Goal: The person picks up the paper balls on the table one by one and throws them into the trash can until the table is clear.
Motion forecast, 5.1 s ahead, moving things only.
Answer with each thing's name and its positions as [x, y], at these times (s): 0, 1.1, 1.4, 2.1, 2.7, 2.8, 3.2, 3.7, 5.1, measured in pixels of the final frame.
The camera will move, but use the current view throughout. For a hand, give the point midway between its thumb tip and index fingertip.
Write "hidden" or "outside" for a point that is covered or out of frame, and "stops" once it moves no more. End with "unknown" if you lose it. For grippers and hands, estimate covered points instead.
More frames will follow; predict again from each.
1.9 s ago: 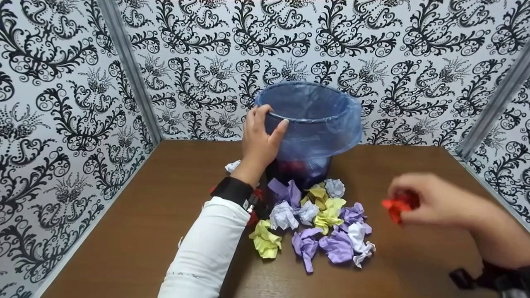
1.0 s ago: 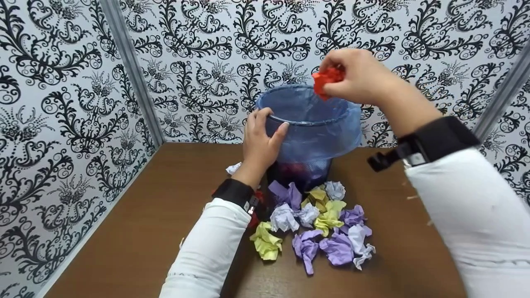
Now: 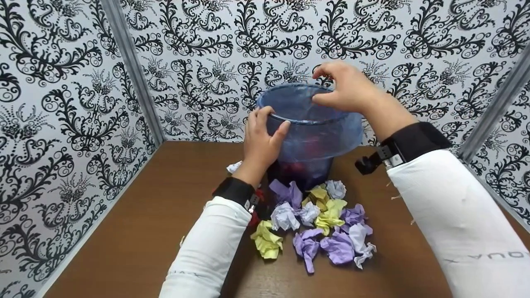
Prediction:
white crumpled paper ball: [335, 190] [335, 190] [335, 190] [338, 189] [359, 172] [364, 165] [380, 127] [364, 82] hidden
right hand: [316, 91] [351, 157] [337, 183] [339, 194] [357, 175] [362, 168] [377, 130] [363, 83] [334, 91]

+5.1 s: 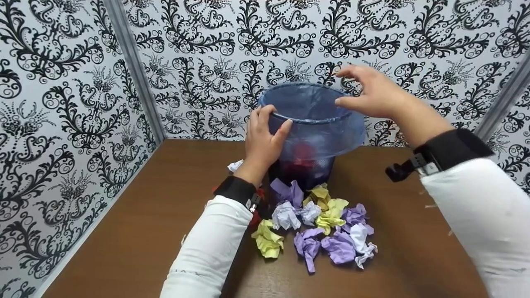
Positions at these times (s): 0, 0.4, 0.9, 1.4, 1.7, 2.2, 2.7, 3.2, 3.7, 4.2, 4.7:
purple crumpled paper ball: [355, 216] [355, 216] [355, 216] [355, 216] [356, 217] [359, 214] [365, 202] [374, 161] [345, 88] [330, 74] [329, 81]
right hand: [337, 90] [355, 127] [354, 192] [353, 217] [357, 221] [364, 218] [368, 203] [377, 161] [348, 91] [332, 75] [328, 79]

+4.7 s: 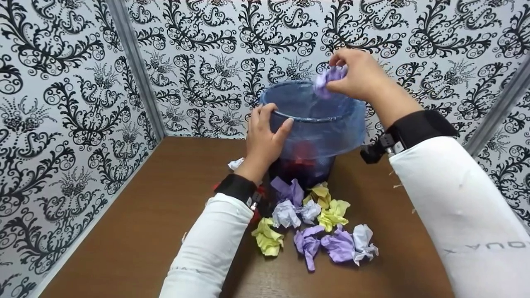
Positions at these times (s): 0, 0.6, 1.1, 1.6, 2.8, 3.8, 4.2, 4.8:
white crumpled paper ball: [364, 243] [364, 243] [364, 243] [362, 239] [368, 234] [368, 86] [345, 65] [338, 80]
right hand: [330, 78] [344, 104] [356, 201] [355, 245] [369, 241] [363, 97] [339, 75] [334, 88]

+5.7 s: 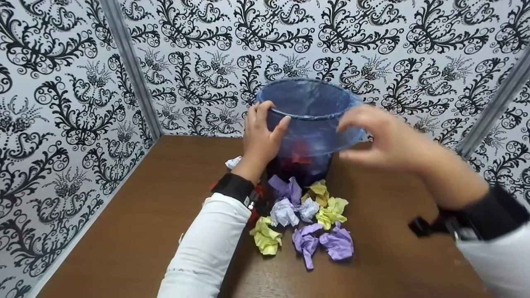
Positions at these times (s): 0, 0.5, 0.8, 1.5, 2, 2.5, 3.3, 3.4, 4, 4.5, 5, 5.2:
purple crumpled paper ball: [337, 243] [337, 243] [335, 243] [337, 244] [340, 245] [341, 244] [357, 191] [359, 172] [345, 86] [339, 84] [323, 109] hidden
right hand: [342, 146] [333, 227] [332, 242] [338, 248] [343, 250] [345, 248] [355, 196] [357, 177] [343, 88] [338, 83] [330, 88] [330, 90]

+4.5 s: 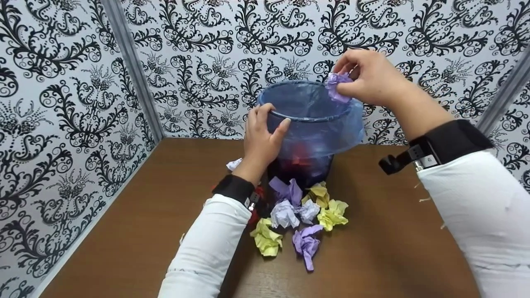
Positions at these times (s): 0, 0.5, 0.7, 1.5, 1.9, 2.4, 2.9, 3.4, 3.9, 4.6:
purple crumpled paper ball: [339, 87] [323, 111] hidden hidden hidden hidden hidden hidden hidden hidden
yellow crumpled paper ball: [333, 215] [333, 215] [333, 215] [333, 215] [330, 214] [328, 216] [329, 217] [332, 208] [334, 201] [351, 116]
right hand: [337, 85] [329, 91] [329, 92] [338, 176] [331, 212] [335, 222] [336, 223] [335, 215] [339, 208] [351, 126]

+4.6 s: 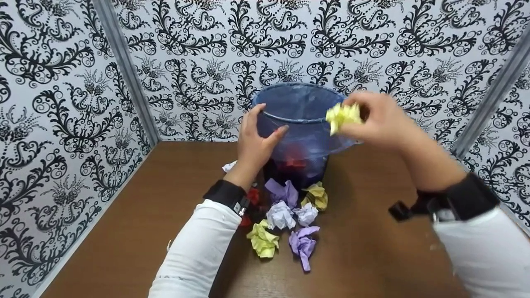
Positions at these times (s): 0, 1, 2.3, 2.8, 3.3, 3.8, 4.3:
yellow crumpled paper ball: [343, 117] [325, 80] hidden hidden hidden hidden hidden
right hand: [343, 127] [326, 85] [315, 184] [319, 201] [323, 206] [329, 206] [329, 205]

